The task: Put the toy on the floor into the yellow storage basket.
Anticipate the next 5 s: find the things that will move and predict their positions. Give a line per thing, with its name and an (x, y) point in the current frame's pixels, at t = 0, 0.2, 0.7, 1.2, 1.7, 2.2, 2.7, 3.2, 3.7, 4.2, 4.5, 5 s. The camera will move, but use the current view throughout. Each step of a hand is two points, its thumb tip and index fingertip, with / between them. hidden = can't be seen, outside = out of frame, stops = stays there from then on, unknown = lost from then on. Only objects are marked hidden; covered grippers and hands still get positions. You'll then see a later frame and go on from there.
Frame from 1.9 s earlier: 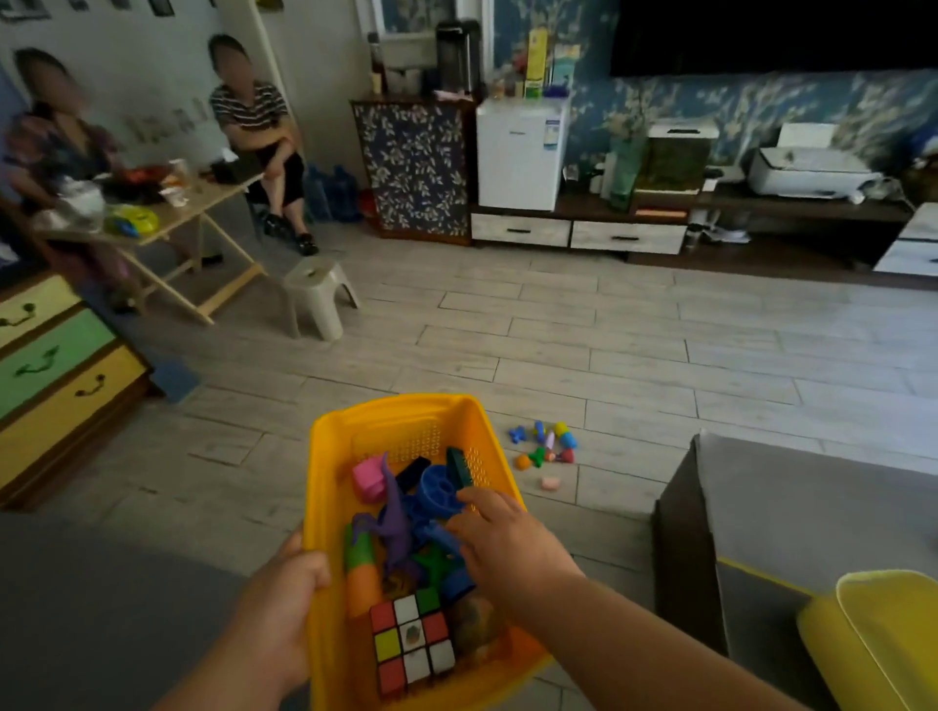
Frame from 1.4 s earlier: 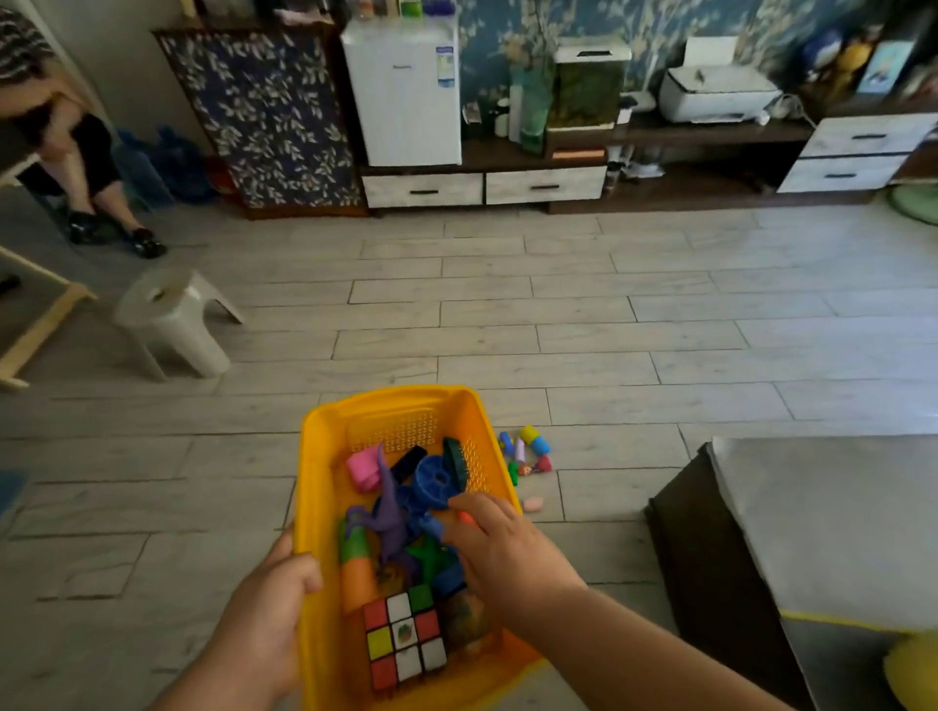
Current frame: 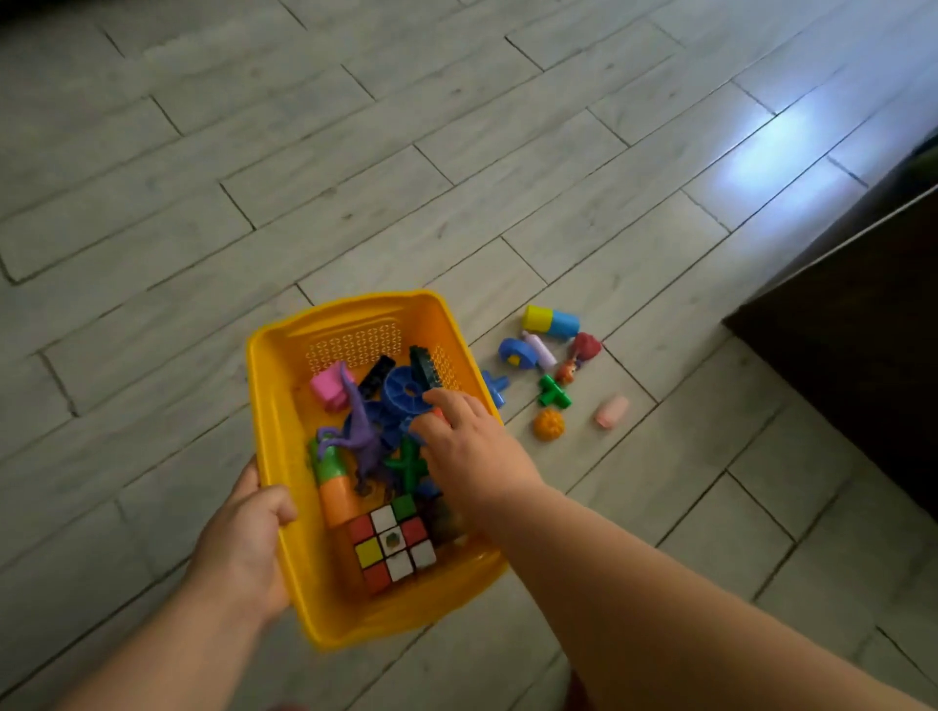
orange-yellow perforated basket: (378, 469) (392, 450) (415, 439) (414, 441) (447, 448) (451, 445) (456, 447) (470, 452) (482, 452) (496, 455) (502, 454) (484, 460)
blue cross-shaped toy: (495, 387) (495, 387) (495, 387) (498, 408) (464, 405) (462, 429) (464, 431) (477, 438) (494, 438) (509, 443) (514, 444) (490, 442)
small orange toy pumpkin: (548, 424) (548, 424) (548, 424) (548, 424) (548, 424) (548, 424) (521, 414) (488, 401) (482, 409) (499, 420) (504, 419) (479, 417)
pale pink toy cup: (611, 412) (611, 412) (611, 412) (611, 412) (611, 412) (611, 412) (611, 412) (611, 412) (597, 397) (581, 380) (570, 368) (440, 403)
left hand: (301, 512)/(311, 440) (337, 478)/(340, 427) (357, 460)/(366, 421) (358, 457)/(366, 418) (398, 462)/(411, 426) (398, 458)/(411, 423) (400, 459)/(413, 420) (419, 461)/(435, 424) (427, 459)/(442, 416) (444, 461)/(454, 417) (450, 461)/(464, 420) (429, 467)/(437, 414)
right hand: (430, 444)/(410, 409) (429, 435)/(415, 406) (495, 382)/(493, 363) (491, 420)/(486, 397) (460, 423)/(453, 397) (546, 406)/(559, 383) (533, 429)/(535, 406) (479, 409)/(477, 373) (564, 374)/(577, 355) (600, 413)/(599, 399) (562, 362)/(579, 334) (434, 410)/(429, 367)

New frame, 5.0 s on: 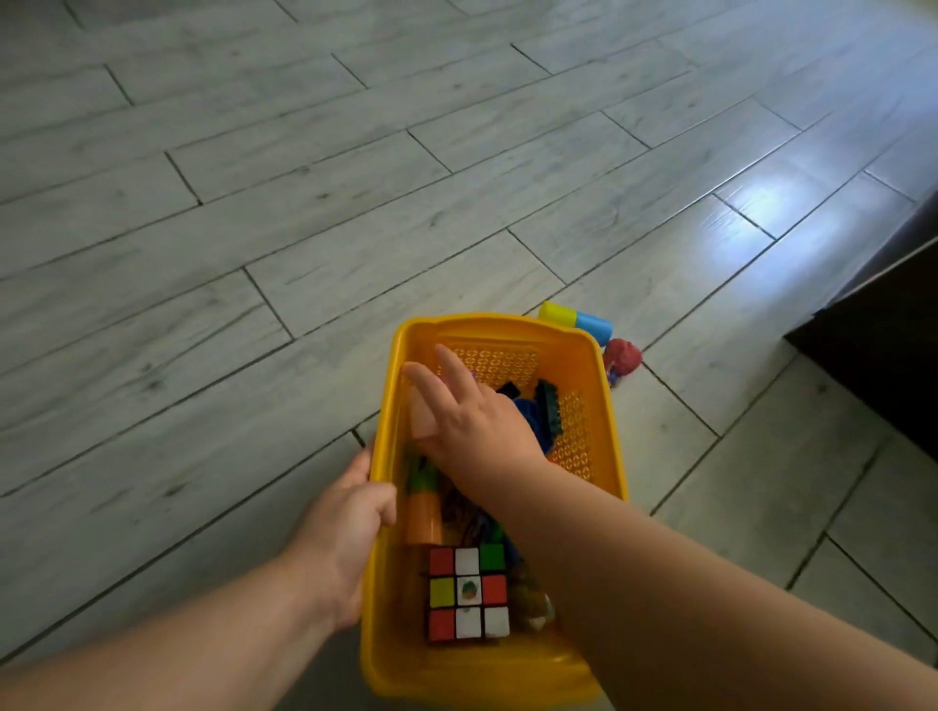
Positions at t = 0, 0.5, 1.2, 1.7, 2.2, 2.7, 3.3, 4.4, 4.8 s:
orange-yellow perforated basket: (491, 506) (443, 493) (477, 493) (462, 492) (450, 477) (472, 475) (476, 456) (430, 445) (442, 411)
blue cross-shaped toy: (501, 478) (463, 473) (495, 472) (484, 472) (467, 455) (490, 457) (505, 435) (448, 429) (454, 423)
small orange toy pumpkin: (484, 437) (443, 433) (477, 435) (465, 431) (444, 419) (467, 421) (477, 406) (429, 397) (446, 364)
pale pink toy cup: (424, 412) (372, 407) (407, 407) (394, 403) (371, 397) (397, 396) (405, 381) (354, 377) (369, 348)
green T-shaped toy: (583, 419) (583, 419) (580, 359) (527, 368) (466, 378) (488, 384) (494, 366) (442, 356) (459, 325)
orange figurine with red base: (620, 361) (620, 361) (620, 361) (620, 361) (620, 361) (618, 329) (447, 391) (391, 417) (409, 384)
blue toy wheel with yellow hub: (543, 360) (543, 360) (543, 360) (543, 360) (543, 360) (543, 360) hidden (547, 300) (455, 386)
left hand: (402, 516)/(419, 431) (351, 510)/(374, 447) (389, 507)/(407, 444) (371, 509)/(395, 436) (355, 498)/(374, 435) (384, 496)/(401, 436) (386, 464)/(404, 412) (344, 469)/(356, 413) (363, 438)/(373, 383)
right hand: (415, 426)/(410, 359) (563, 371)/(571, 343) (573, 359)/(577, 335) (478, 404)/(477, 367) (589, 411)/(576, 361) (583, 360)/(584, 346) (450, 477)/(405, 420) (534, 316)/(528, 295) (436, 411)/(426, 383)

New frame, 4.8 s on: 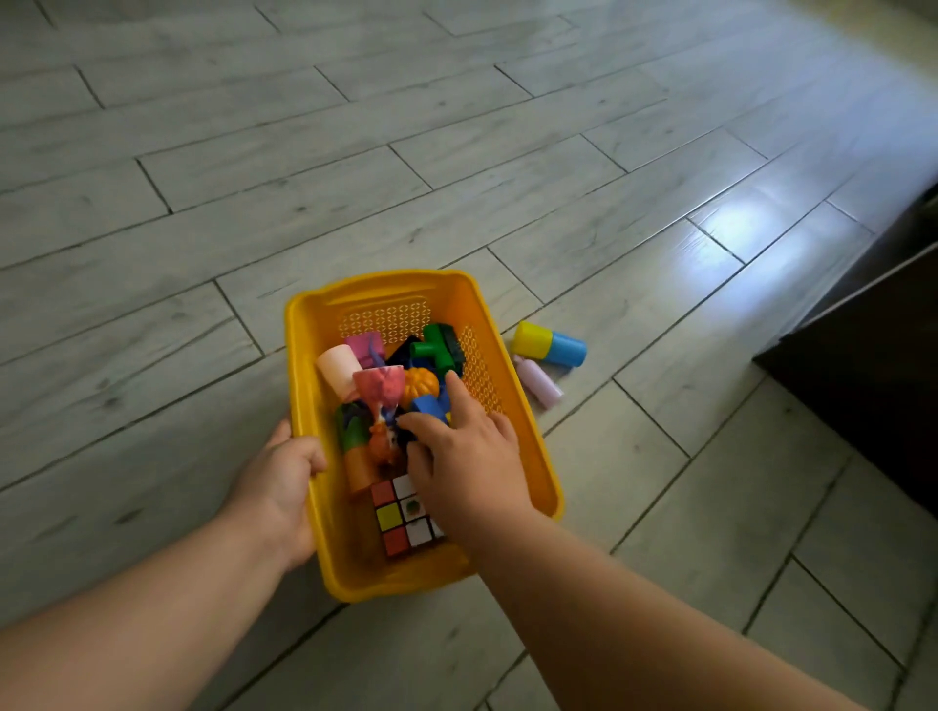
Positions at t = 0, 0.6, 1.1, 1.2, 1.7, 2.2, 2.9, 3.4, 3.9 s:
orange-yellow perforated basket: (415, 435) (408, 466) (412, 464) (414, 458) (397, 444) (405, 471) (418, 483) (394, 443) (302, 180)
blue cross-shaped toy: (427, 447) (437, 438) (443, 442) (448, 438) (441, 423) (428, 442) (445, 459) (445, 401) (444, 204)
small orange toy pumpkin: (419, 387) (404, 413) (409, 414) (413, 408) (407, 393) (394, 417) (413, 429) (399, 387) (339, 74)
pale pink toy cup: (340, 371) (321, 399) (325, 399) (329, 393) (322, 379) (305, 410) (329, 410) (317, 372) (125, 103)
green T-shaped toy: (434, 347) (416, 371) (421, 372) (426, 368) (417, 352) (402, 375) (424, 389) (401, 343) outside
orange figurine with red base: (381, 408) (368, 435) (377, 437) (380, 433) (364, 419) (360, 442) (380, 454) (353, 413) hidden
blue toy wheel with yellow hub: (429, 409) (408, 460) (411, 461) (415, 455) (409, 438) (399, 464) (414, 476) (400, 441) (338, 256)
lavender toy bottle: (538, 383) (528, 370) (520, 324) (495, 319) (454, 390) (449, 421) (467, 442) (487, 377) (566, 121)
yellow and blue toy cylinder: (550, 346) (550, 346) (550, 346) (550, 346) (550, 346) (550, 346) (550, 345) (428, 339) hidden
left hand: (332, 464)/(345, 406) (319, 499)/(330, 435) (323, 495)/(335, 437) (329, 487)/(341, 431) (317, 476)/(333, 424) (313, 508)/(322, 442) (326, 510)/(341, 449) (303, 475)/(321, 408) outside/(1, 61)
right hand: (408, 436)/(398, 407) (526, 400)/(519, 371) (512, 364)/(498, 335) (486, 366)/(469, 333) (463, 375)/(460, 341) (543, 386)/(527, 356) (531, 386)/(516, 351) (419, 395)/(402, 343) (602, 97)/(618, 128)

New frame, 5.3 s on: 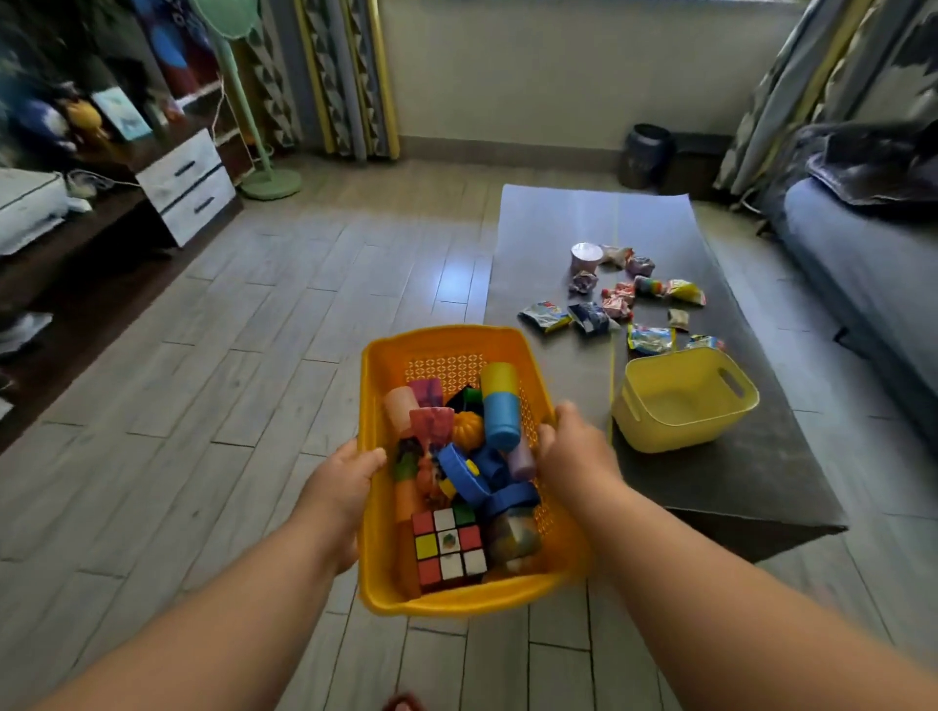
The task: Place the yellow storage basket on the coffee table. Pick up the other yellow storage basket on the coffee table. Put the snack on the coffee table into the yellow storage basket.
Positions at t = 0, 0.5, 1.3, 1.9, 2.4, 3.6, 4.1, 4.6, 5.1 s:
orange-yellow perforated basket: (466, 469) (525, 421) (525, 423) (530, 401) stops
blue cross-shaped toy: (491, 465) (540, 411) (544, 412) hidden hidden hidden hidden hidden hidden
small orange toy pumpkin: (467, 430) (529, 393) (532, 397) hidden hidden hidden (535, 387) stops
pale pink toy cup: (402, 410) (491, 376) (499, 382) stops
green T-shaped toy: (471, 399) (535, 367) (540, 375) hidden hidden hidden hidden hidden hidden
orange figurine with red base: (431, 449) (505, 405) (509, 409) hidden hidden hidden hidden (521, 348) (521, 348)
blue toy wheel with yellow hub: (463, 474) (524, 414) (527, 415) hidden hidden hidden hidden hidden hidden
lavender toy bottle: (520, 459) (560, 407) (559, 410) (571, 399) hidden hidden hidden hidden hidden
yellow and blue toy cylinder: (500, 405) (553, 375) (554, 385) (555, 381) stops
pale yellow basket with handles: (684, 397) (684, 397) (684, 397) (684, 397) (682, 395) (541, 261) (551, 262) (528, 254) (531, 264)
left hand: (377, 441)/(394, 430) (473, 391)/(481, 391) (488, 391)/(486, 393) (612, 354)/(604, 341) (638, 387)/(635, 384) (518, 228)/(528, 223) (541, 225)/(549, 229) (545, 229)/(544, 233) (544, 235)/(557, 241)
right hand: (543, 418)/(552, 417) (580, 393)/(583, 400) (571, 397)/(577, 404) (701, 394)/(719, 394) (724, 413)/(739, 398) (573, 266)/(583, 268) (574, 269)/(586, 276) (571, 251)/(577, 253) (553, 311)/(576, 330)

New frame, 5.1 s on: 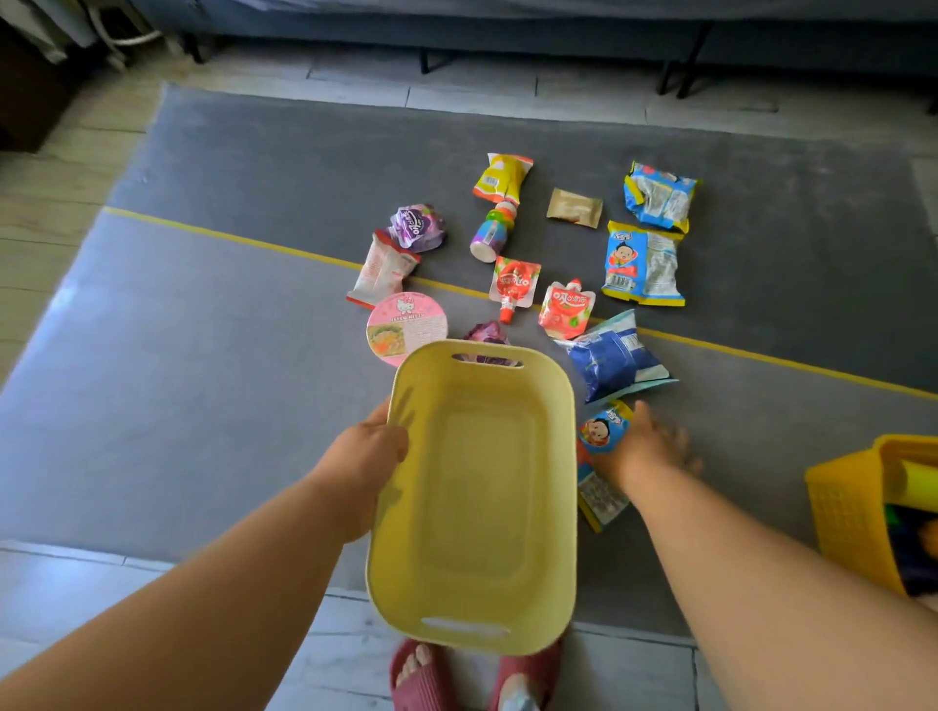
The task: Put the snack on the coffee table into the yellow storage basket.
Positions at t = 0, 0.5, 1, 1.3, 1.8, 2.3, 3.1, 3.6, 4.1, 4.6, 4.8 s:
pale yellow basket with handles: (473, 495) (502, 480) (532, 502) (530, 498) (552, 467) (556, 457) (500, 481) (449, 472) (449, 472) (494, 453) (486, 449)
blue and yellow snack bag: (602, 462) (635, 343) (469, 405) (473, 395) (514, 370) (519, 368) (458, 368) (406, 370) (404, 372) (425, 365) (430, 357)
dark blue snack bag: (616, 358) (616, 358) (616, 358) (616, 358) (611, 331) (642, 245) (450, 423) (422, 415) (422, 416) (461, 402) (455, 404)
purple jelly pouch: (487, 336) (487, 336) (487, 336) (487, 336) (487, 336) (487, 336) (487, 336) (486, 331) (485, 326) (491, 317) (507, 354)
left hand: (398, 452)/(429, 415) (417, 448)/(442, 403) (448, 454)/(482, 400) (447, 461)/(488, 421) (460, 435)/(498, 392) (463, 429)/(497, 386) (415, 448)/(452, 411) (357, 447)/(395, 404) (353, 452)/(389, 407) (404, 437)/(429, 403) (405, 419)/(431, 391)
right hand: (585, 447)/(643, 404) (645, 352)/(681, 332) (500, 432)/(489, 403) (471, 413)/(483, 366) (596, 355)/(632, 325) (618, 276)/(701, 196) (441, 443)/(454, 380) (460, 321)/(470, 289) (478, 328)/(489, 319) (510, 332)/(515, 276) (539, 355)/(532, 305)

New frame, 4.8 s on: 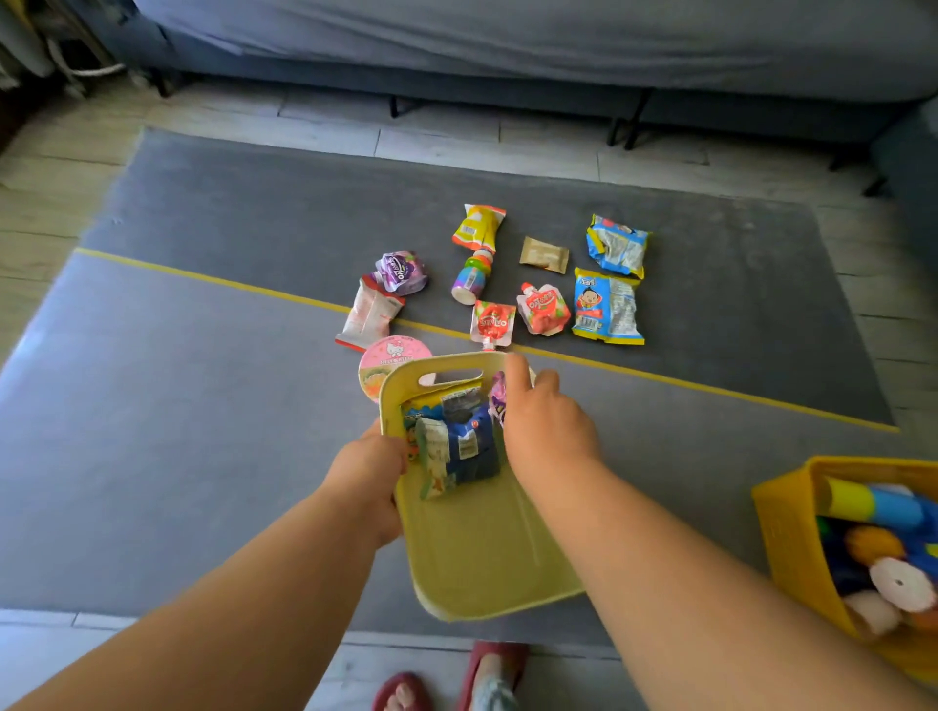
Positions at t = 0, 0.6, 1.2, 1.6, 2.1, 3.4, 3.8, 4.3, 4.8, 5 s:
pale yellow basket with handles: (485, 487) (507, 467) (508, 428) (512, 437) (535, 443) (533, 409) (530, 417) (540, 425) (547, 425) (558, 408)
blue and yellow snack bag: (437, 406) (458, 388) (467, 371) (467, 372) (491, 359) (488, 344) (488, 343) (499, 341) (507, 342) (516, 328)
dark blue snack bag: (457, 447) (495, 453) (501, 435) (499, 439) (522, 428) (495, 413) (494, 409) (507, 426) (508, 426) (514, 410)
purple jelly pouch: (498, 397) (516, 414) (519, 385) (520, 388) hidden (534, 354) (534, 353) (547, 348) (559, 343) (565, 341)
red jelly pouch: (492, 324) (492, 324) (485, 324) (491, 320) (558, 374) (549, 408) (549, 409) (571, 430) (573, 419) (577, 401)
red jelly pouch: (542, 308) (542, 308) (542, 308) (542, 308) (542, 308) (532, 310) (522, 275) (524, 393) (522, 381) (531, 366)
left hand: (411, 462)/(436, 436) (423, 446)/(445, 419) (440, 435)/(466, 384) (440, 433)/(463, 387) (464, 417)/(482, 383) (466, 403)/(491, 361) (465, 399)/(489, 356) (477, 399)/(504, 363) (481, 402)/(511, 360) (491, 386)/(520, 341)
right hand: (527, 398)/(519, 353) (498, 317)/(497, 313) (494, 340)/(495, 296) (502, 327)/(505, 296) (573, 355)/(566, 319) (533, 330)/(549, 299) (525, 279)/(545, 244) (545, 385)/(534, 365) (534, 294)/(540, 293) (607, 279)/(628, 271)

